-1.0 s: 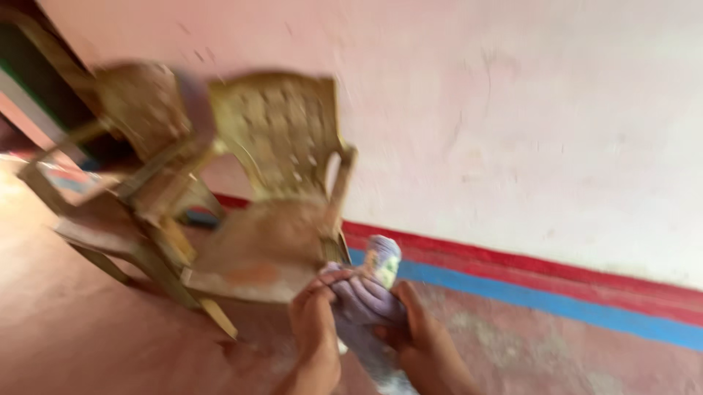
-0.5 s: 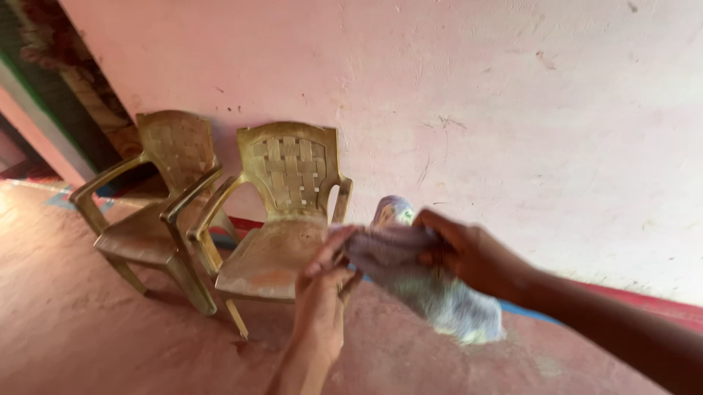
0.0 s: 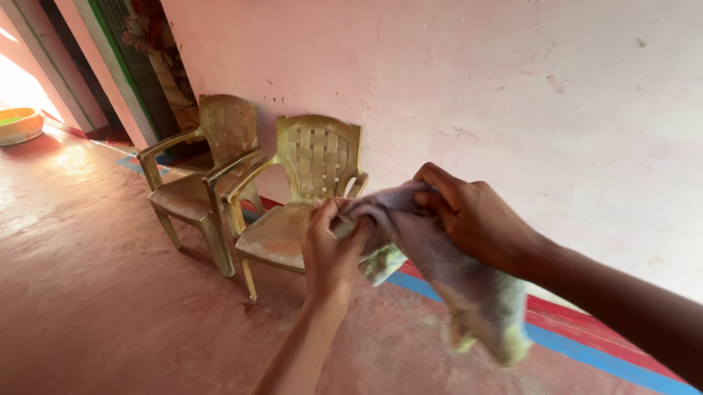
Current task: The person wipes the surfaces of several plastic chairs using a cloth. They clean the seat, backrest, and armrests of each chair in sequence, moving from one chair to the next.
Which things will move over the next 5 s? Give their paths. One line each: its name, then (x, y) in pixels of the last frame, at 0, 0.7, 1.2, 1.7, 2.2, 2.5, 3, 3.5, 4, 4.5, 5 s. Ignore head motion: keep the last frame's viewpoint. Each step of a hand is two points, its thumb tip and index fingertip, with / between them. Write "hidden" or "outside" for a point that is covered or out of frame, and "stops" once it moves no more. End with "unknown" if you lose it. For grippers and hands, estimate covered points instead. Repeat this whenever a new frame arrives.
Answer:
lavender patterned cloth: (439, 252) (554, 259) outside outside hidden outside outside outside outside outside outside
left hand: (371, 214)/(357, 202) (537, 162)/(537, 166) outside outside unknown
right hand: (420, 194)/(414, 182) (602, 273)/(591, 198) outside outside unknown

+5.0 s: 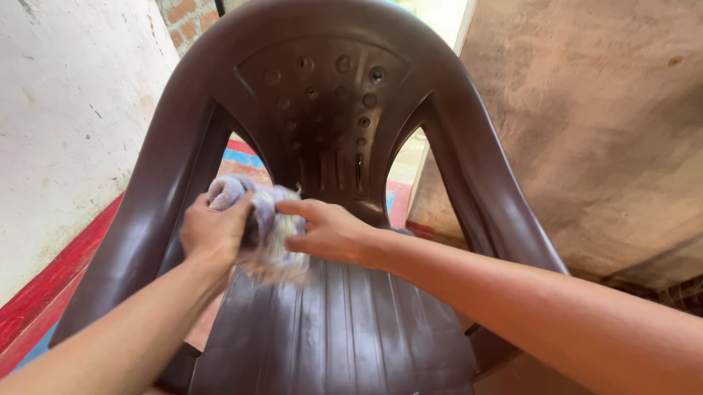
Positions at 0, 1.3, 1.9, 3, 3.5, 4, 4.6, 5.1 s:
lavender patterned cloth: (261, 225) (324, 252) stops
dark brown plastic armchair: (335, 225) (335, 225) (372, 193) (321, 207) (154, 73) outside outside outside
left hand: (259, 190)/(235, 189) (212, 258)/(202, 197) (198, 252)/(183, 187) (104, 197)/(56, 117) unknown
right hand: (290, 244)/(271, 208) (496, 196)/(463, 164) (501, 179)/(472, 140) (520, 148)/(494, 92) outside outside outside (24, 86)/outside

